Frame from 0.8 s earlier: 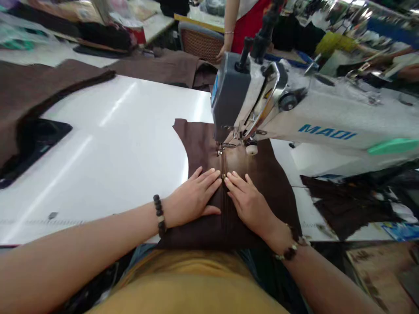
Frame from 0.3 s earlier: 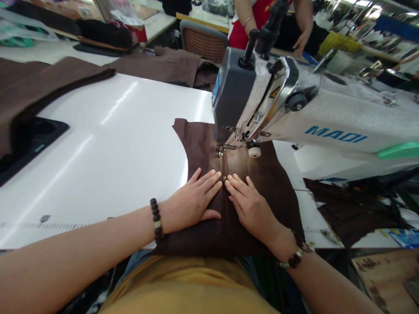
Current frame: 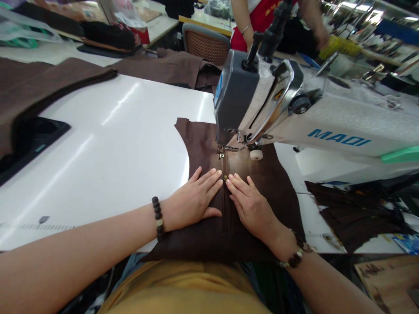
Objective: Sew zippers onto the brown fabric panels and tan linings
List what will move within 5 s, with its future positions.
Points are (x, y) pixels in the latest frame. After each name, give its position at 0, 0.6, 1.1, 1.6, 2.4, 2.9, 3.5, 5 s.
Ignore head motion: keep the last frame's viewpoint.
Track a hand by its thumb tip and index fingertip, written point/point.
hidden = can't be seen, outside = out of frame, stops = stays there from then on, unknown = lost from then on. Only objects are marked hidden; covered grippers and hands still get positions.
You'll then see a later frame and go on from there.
brown fabric panel with zipper: (227, 202) (227, 201) (226, 203) (225, 199) (224, 199) (225, 198) (225, 183) (225, 151)
left hand: (221, 215)/(223, 182) (221, 211)/(223, 187) (220, 202)/(225, 179) (220, 190)/(225, 171) (217, 211)/(220, 184) (218, 215)/(224, 197) (217, 201)/(224, 188) (220, 179)/(224, 164)
right hand: (233, 194)/(224, 182) (233, 191)/(223, 178) (232, 183)/(223, 172) (230, 172)/(224, 160) (230, 194)/(227, 174) (231, 192)/(227, 174) (230, 181)/(227, 164) (233, 161)/(227, 163)

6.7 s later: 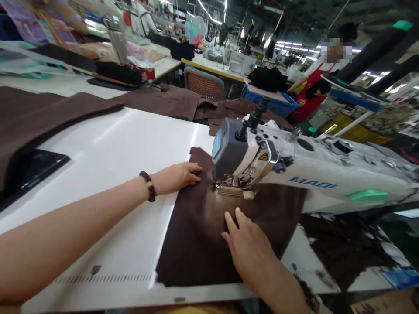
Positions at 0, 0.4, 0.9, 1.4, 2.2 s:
brown fabric panel with zipper: (229, 214) (227, 224) (227, 226) (227, 228) (226, 223)
left hand: (199, 181)/(204, 183) (216, 216)/(213, 196) (218, 218)/(215, 193) (218, 220)/(217, 196) (218, 215)/(217, 193)
right hand: (229, 228)/(228, 210) (225, 205)/(221, 188) (227, 206)/(221, 191) (227, 205)/(220, 191) (227, 201)/(220, 188)

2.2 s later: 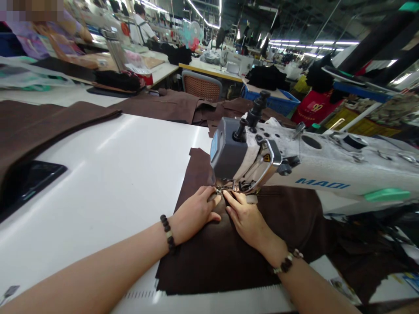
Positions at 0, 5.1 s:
right hand: (229, 206)/(222, 192) outside

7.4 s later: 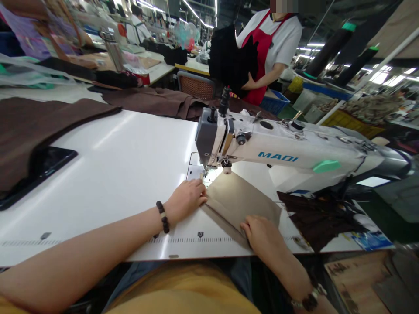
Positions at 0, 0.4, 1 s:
tan lining piece: (241, 204) (246, 219) (242, 226)
left hand: (206, 197)/(203, 197) (211, 197)/(215, 192) (213, 197)/(221, 191)
right hand: (245, 224)/(246, 230) (236, 224)/(214, 209) (221, 215)/(216, 195)

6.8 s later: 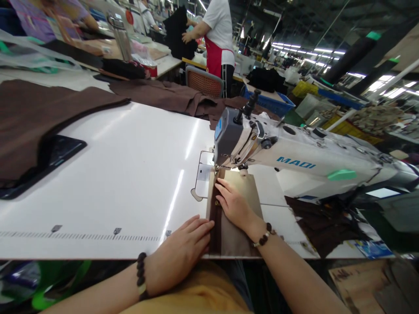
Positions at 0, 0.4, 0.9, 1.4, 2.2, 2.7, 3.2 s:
tan lining piece: (237, 218) (239, 225) (239, 230) (240, 233) (241, 223) (241, 220) (243, 218)
brown zipper: (217, 213) (218, 222) (215, 227) (218, 232) (221, 222) (221, 218) (221, 214)
left hand: (209, 243)/(212, 241) (211, 253)/(211, 250) (209, 259)/(209, 262) (214, 200)/(219, 193) (215, 197)/(219, 184) (216, 196)/(219, 182) (220, 251)/(224, 246)
right hand: (220, 195)/(215, 184) (222, 200)/(216, 187) (221, 205)/(214, 191) (221, 212)/(214, 195) (221, 201)/(215, 187) stops

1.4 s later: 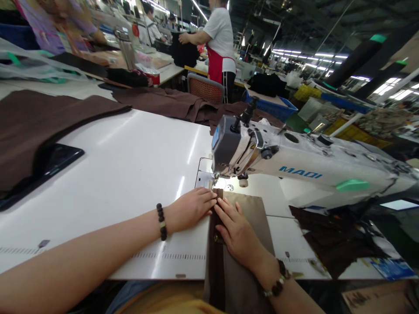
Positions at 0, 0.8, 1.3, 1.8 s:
tan lining piece: (241, 249) (241, 237) (242, 234) (244, 232)
brown zipper: (217, 248) (220, 236) (220, 231) (220, 228)
left hand: (213, 211)/(218, 203) (214, 207)/(219, 193) (215, 207)/(219, 191) (218, 272)/(223, 266)
right hand: (221, 224)/(213, 206) (220, 212)/(214, 196) stops

